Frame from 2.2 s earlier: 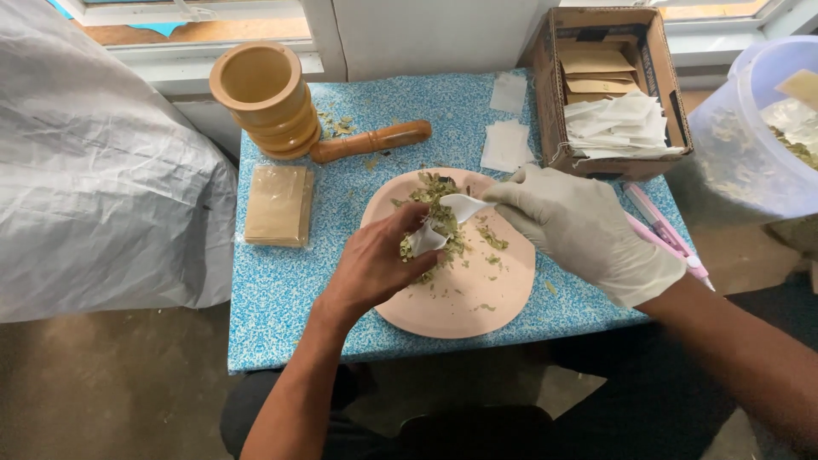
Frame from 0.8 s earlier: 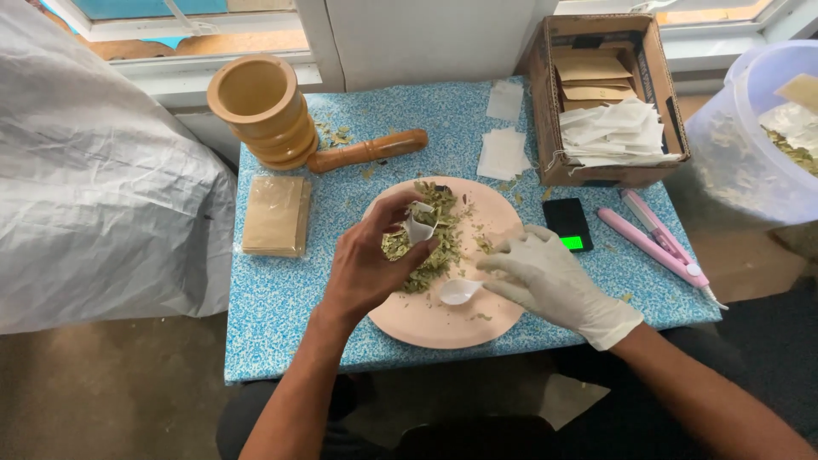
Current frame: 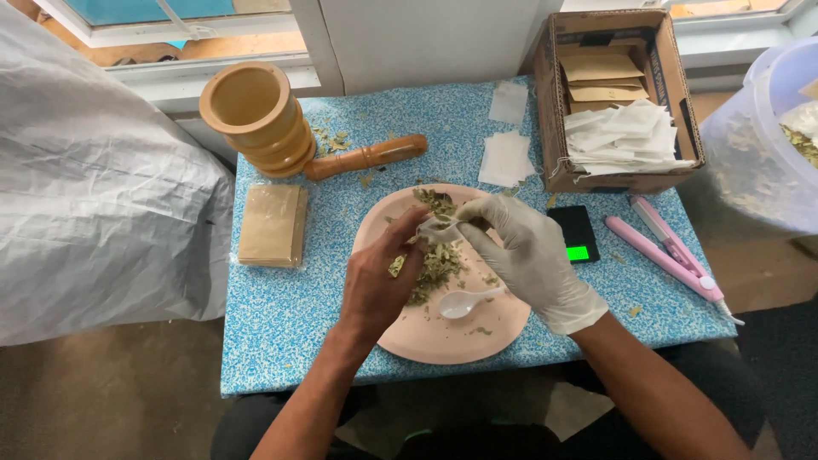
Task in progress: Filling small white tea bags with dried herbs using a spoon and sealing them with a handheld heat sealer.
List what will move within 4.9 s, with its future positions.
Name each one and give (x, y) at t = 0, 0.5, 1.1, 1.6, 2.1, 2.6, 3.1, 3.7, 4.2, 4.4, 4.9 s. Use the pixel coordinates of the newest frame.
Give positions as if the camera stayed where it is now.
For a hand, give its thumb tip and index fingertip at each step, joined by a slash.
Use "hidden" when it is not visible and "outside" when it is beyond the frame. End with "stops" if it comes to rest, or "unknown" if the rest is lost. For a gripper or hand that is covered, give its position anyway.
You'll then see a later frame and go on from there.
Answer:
white tea bag with herbs: (437, 233) (442, 241) (441, 251) (442, 241) (439, 245) (439, 226) (435, 228) (436, 236) (432, 231) (423, 225) (446, 231)
left hand: (424, 245)/(425, 207) (421, 241)/(435, 224) (436, 251)/(420, 203) (432, 243)/(436, 230) (429, 240)/(429, 233) (425, 239)/(424, 232) (429, 237)/(425, 226) (420, 239)/(417, 226) (417, 235)/(414, 213) (404, 228)/(404, 217) (446, 244)/(437, 231)
right hand: (461, 227)/(457, 219) (460, 231)/(449, 225) (462, 238)/(447, 229) (463, 233)/(448, 219) (460, 232)/(456, 224) (461, 231)/(455, 231) (454, 230)/(441, 225) (460, 222)/(446, 234) (451, 226)/(443, 218) (448, 237)/(457, 202) (462, 252)/(466, 233)

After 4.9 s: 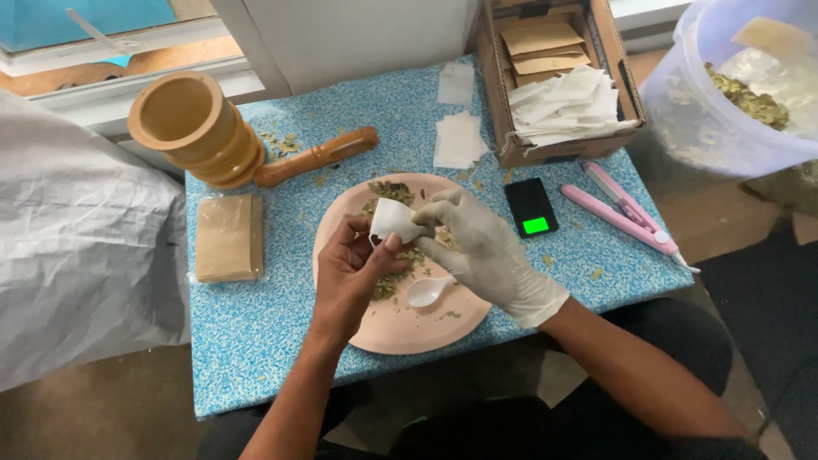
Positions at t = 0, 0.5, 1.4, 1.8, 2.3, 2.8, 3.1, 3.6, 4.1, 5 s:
white tea bag with herbs: (397, 222) (521, 184) (526, 190) (526, 190) (526, 190) (526, 190) (520, 188) (521, 192) stops
left hand: (396, 235)/(389, 223) (336, 217)/(327, 205) (281, 209)/(303, 221) (269, 204)/(290, 219) (268, 204)/(298, 214) (266, 203)/(294, 214) (264, 203)/(295, 217) (272, 203)/(295, 217) (270, 204)/(291, 218) (266, 204)/(280, 214)
right hand: (417, 241)/(418, 221) (535, 202)/(542, 182) (710, 87)/(679, 98) (672, 117)/(656, 123) (603, 146)/(595, 144) (552, 181)/(549, 173) (529, 202)/(532, 181) (540, 197)/(534, 189) (542, 194)/(536, 184) (538, 197)/(539, 194)

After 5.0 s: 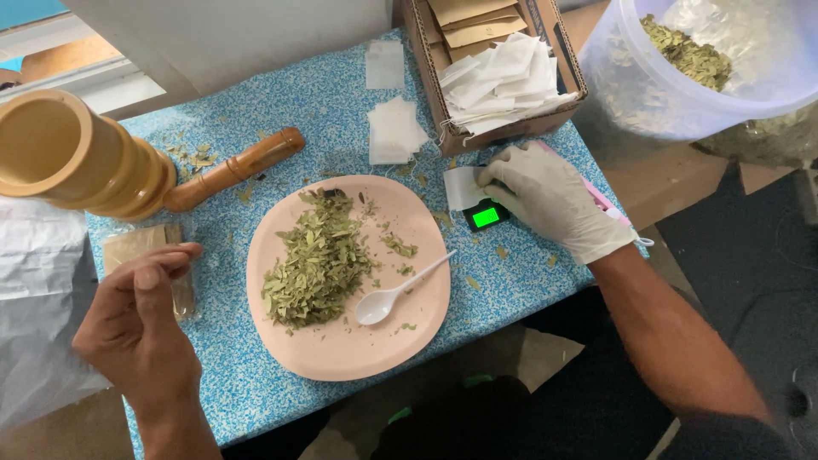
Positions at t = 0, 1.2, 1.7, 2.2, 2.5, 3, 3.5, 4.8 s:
white tea bag with herbs: (468, 188) (474, 194) (474, 194) (466, 197) (464, 194) (443, 208) (356, 261) (371, 252)
left hand: (149, 259)/(177, 262) (150, 260)/(175, 266) (149, 260)/(177, 262) (152, 259)/(178, 261) (146, 260)/(174, 263) (313, 278)/(311, 238) (335, 279)/(331, 270) (360, 278)/(343, 260)
right hand: (483, 189)/(484, 185) (513, 166)/(499, 163) (509, 173)/(497, 170) (480, 198)/(476, 186) (477, 192)/(476, 188) (444, 204)/(425, 204) (387, 228)/(376, 253) (382, 261)/(383, 218)

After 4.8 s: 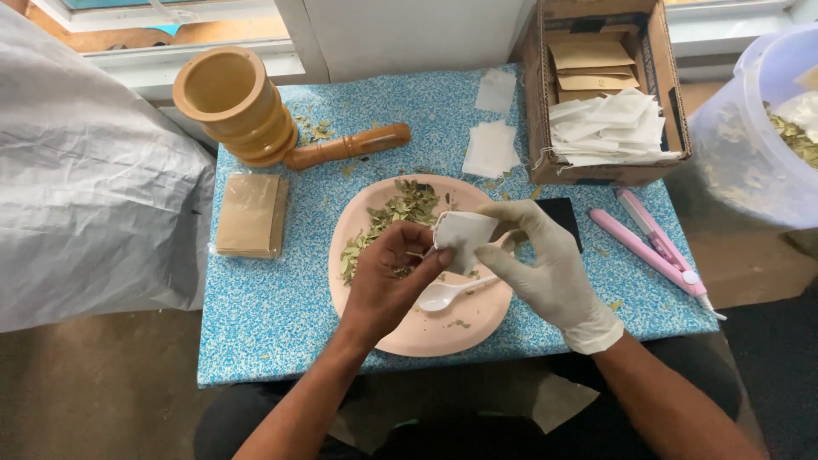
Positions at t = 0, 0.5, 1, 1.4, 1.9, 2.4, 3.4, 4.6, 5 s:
white tea bag with herbs: (463, 239) (458, 246) (466, 253) (444, 254) (381, 219) (397, 224) (412, 227) hidden hidden
pink handheld heat sealer: (649, 245) (649, 245) (649, 245) (649, 245) (642, 240) (629, 252) (441, 232) (444, 229) (452, 225)
left hand: (448, 258)/(434, 240) (446, 257)/(438, 222) (438, 258)/(432, 218) (440, 266)/(436, 246) (363, 221)/(380, 220) (377, 232)/(391, 213) (377, 219)/(412, 204) (373, 222)/(395, 194) (421, 263)/(408, 198)
right hand: (473, 248)/(483, 212) (468, 252)/(469, 224) (475, 250)/(470, 233) (457, 261)/(455, 225) (627, 263)/(668, 237) (636, 279)/(639, 245) (461, 254)/(438, 215) (464, 247)/(448, 209) (466, 244)/(451, 204)

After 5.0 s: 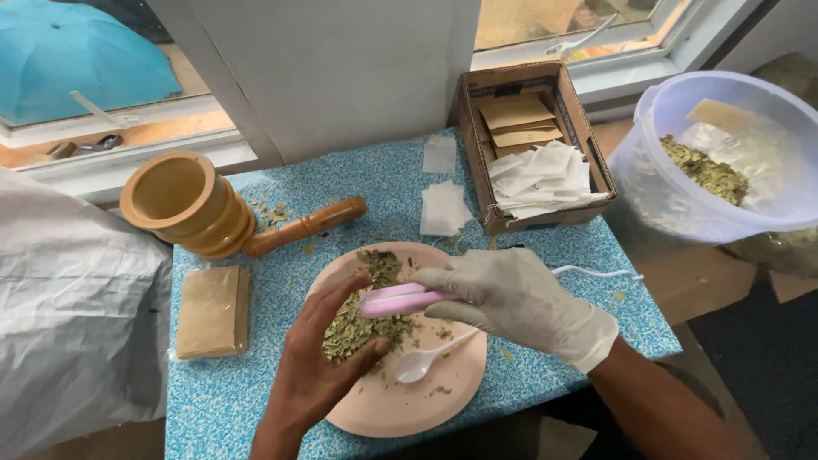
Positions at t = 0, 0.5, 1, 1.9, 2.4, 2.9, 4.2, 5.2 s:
pink handheld heat sealer: (412, 298) (398, 317) (395, 318) (377, 308) (387, 296) (383, 298) (390, 304) (393, 306)
left hand: (388, 340)/(367, 275) (385, 340)/(377, 300) (381, 339)/(369, 305) (380, 328)/(363, 295) (373, 328)/(346, 272) (378, 325)/(374, 283) (386, 329)/(384, 304) (385, 325)/(385, 304)
right hand: (429, 313)/(409, 276) (412, 326)/(404, 298) (409, 328)/(403, 297) (395, 312)/(388, 286) (423, 309)/(401, 272) (417, 316)/(390, 279) (406, 329)/(383, 299) (407, 326)/(387, 305)

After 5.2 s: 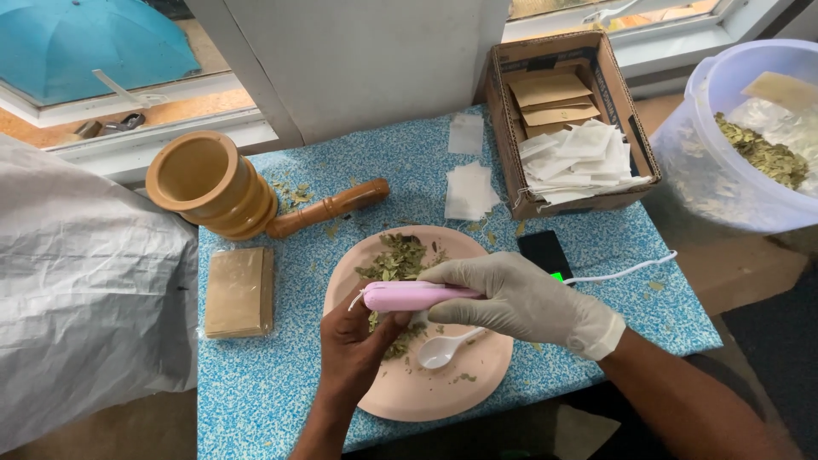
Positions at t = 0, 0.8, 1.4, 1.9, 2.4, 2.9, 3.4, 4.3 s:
white tea bag with herbs: (421, 319) (423, 323) (417, 322) (422, 323) (420, 325) (421, 325) (322, 279) (352, 296)
pink handheld heat sealer: (419, 296) (418, 291) (420, 297) (423, 302) (424, 300) (435, 304) (615, 252) (634, 268)
left hand: (408, 313)/(408, 292) (410, 313)/(409, 286) (408, 314)/(407, 293) (409, 316)/(407, 294) (411, 318)/(411, 299) (418, 319)/(411, 298) (320, 293)/(313, 275) (349, 309)/(352, 287)
right hand: (432, 316)/(410, 293) (431, 312)/(415, 280) (429, 319)/(415, 297) (433, 326)/(410, 295) (434, 325)/(412, 296) (442, 332)/(421, 279) (618, 287)/(609, 236) (634, 290)/(650, 257)

